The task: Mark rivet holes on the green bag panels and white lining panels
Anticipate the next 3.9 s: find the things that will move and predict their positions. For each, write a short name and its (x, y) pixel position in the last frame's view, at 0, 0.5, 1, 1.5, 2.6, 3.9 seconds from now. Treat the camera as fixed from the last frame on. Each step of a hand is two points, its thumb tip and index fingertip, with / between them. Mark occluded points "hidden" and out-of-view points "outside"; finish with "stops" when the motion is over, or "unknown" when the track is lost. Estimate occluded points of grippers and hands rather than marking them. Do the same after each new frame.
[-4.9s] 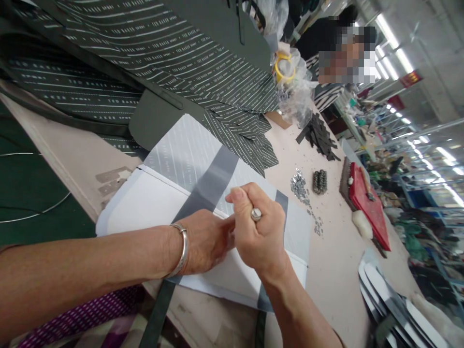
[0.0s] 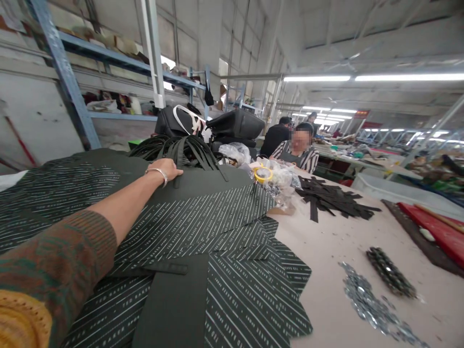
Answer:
green bag panel with white lining: (170, 208) (165, 217) hidden hidden hidden hidden
left hand: (184, 173)/(175, 174) (179, 77)/(142, 79) outside outside unknown

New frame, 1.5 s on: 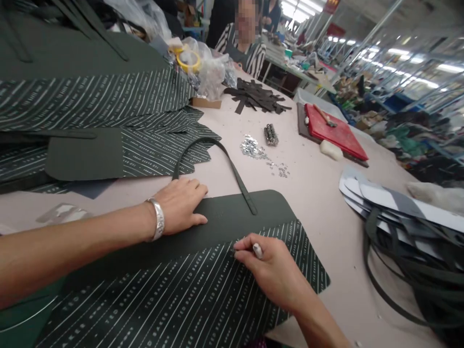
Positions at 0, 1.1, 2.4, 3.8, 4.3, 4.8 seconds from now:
green bag panel with white lining: (196, 266) (189, 265) (188, 264) (183, 193) hidden hidden
white-handled metal tool: (256, 249) (239, 244) (232, 241) (301, 232) (304, 206) (306, 190)
left hand: (206, 218)/(203, 198) (217, 225)/(219, 229) (219, 222)/(219, 232) unknown
right hand: (240, 254)/(235, 256) (226, 247)/(227, 251) (223, 240)/(229, 248) (287, 225)/(284, 230) (291, 183)/(285, 182) (274, 176)/(274, 176)

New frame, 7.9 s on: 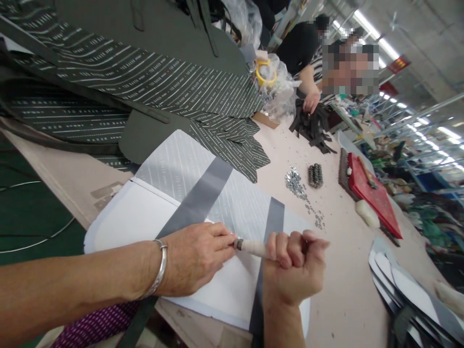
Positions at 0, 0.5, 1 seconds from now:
white-handled metal tool: (260, 249) (260, 253) (251, 237)
left hand: (223, 266)/(237, 258) (223, 266)/(236, 257) (221, 265)/(226, 258)
right hand: (322, 238)/(307, 241) (325, 241)/(307, 243) (246, 203)/(232, 215)

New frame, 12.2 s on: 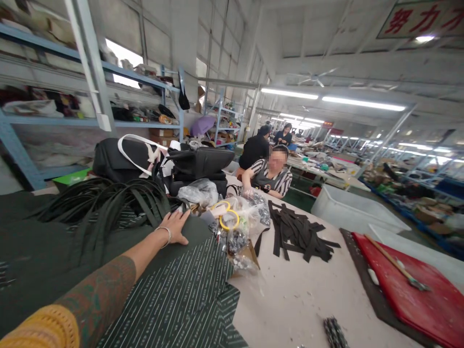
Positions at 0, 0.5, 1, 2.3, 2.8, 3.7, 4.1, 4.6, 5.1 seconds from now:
bundle of beige strips: (197, 208) (197, 208) (197, 208) (188, 216) (188, 217) (190, 203) (185, 198) (191, 191) (193, 196)
stack of green bag panels: (145, 285) (150, 272) (126, 274) stops
left hand: (189, 233)/(190, 216) (183, 243)/(191, 225) (181, 262)/(186, 240) (179, 247)/(182, 239) (179, 247)/(182, 239) (178, 246)/(183, 239) (178, 246)/(184, 239) (178, 247)/(185, 244) (178, 247)/(186, 238)

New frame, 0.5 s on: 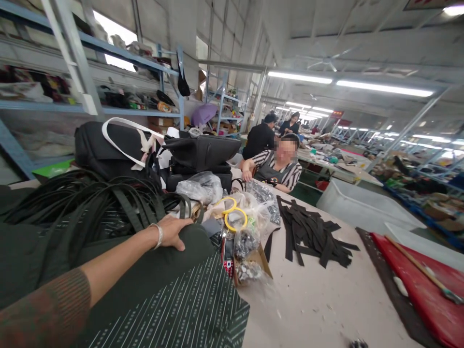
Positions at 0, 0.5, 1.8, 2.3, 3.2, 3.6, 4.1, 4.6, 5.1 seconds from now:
bundle of beige strips: (199, 212) (199, 212) (188, 216) (188, 217) (189, 201) (182, 197) (189, 188) (192, 194) (192, 198)
stack of green bag panels: (141, 285) (111, 289) stops
left hand: (182, 248)/(192, 226) (180, 273)/(186, 245) (177, 253)/(181, 242) (177, 252)/(181, 242) (176, 251)/(182, 242) (177, 251)/(183, 242) (176, 252)/(184, 248) (176, 252)/(185, 241) (177, 250)/(185, 238)

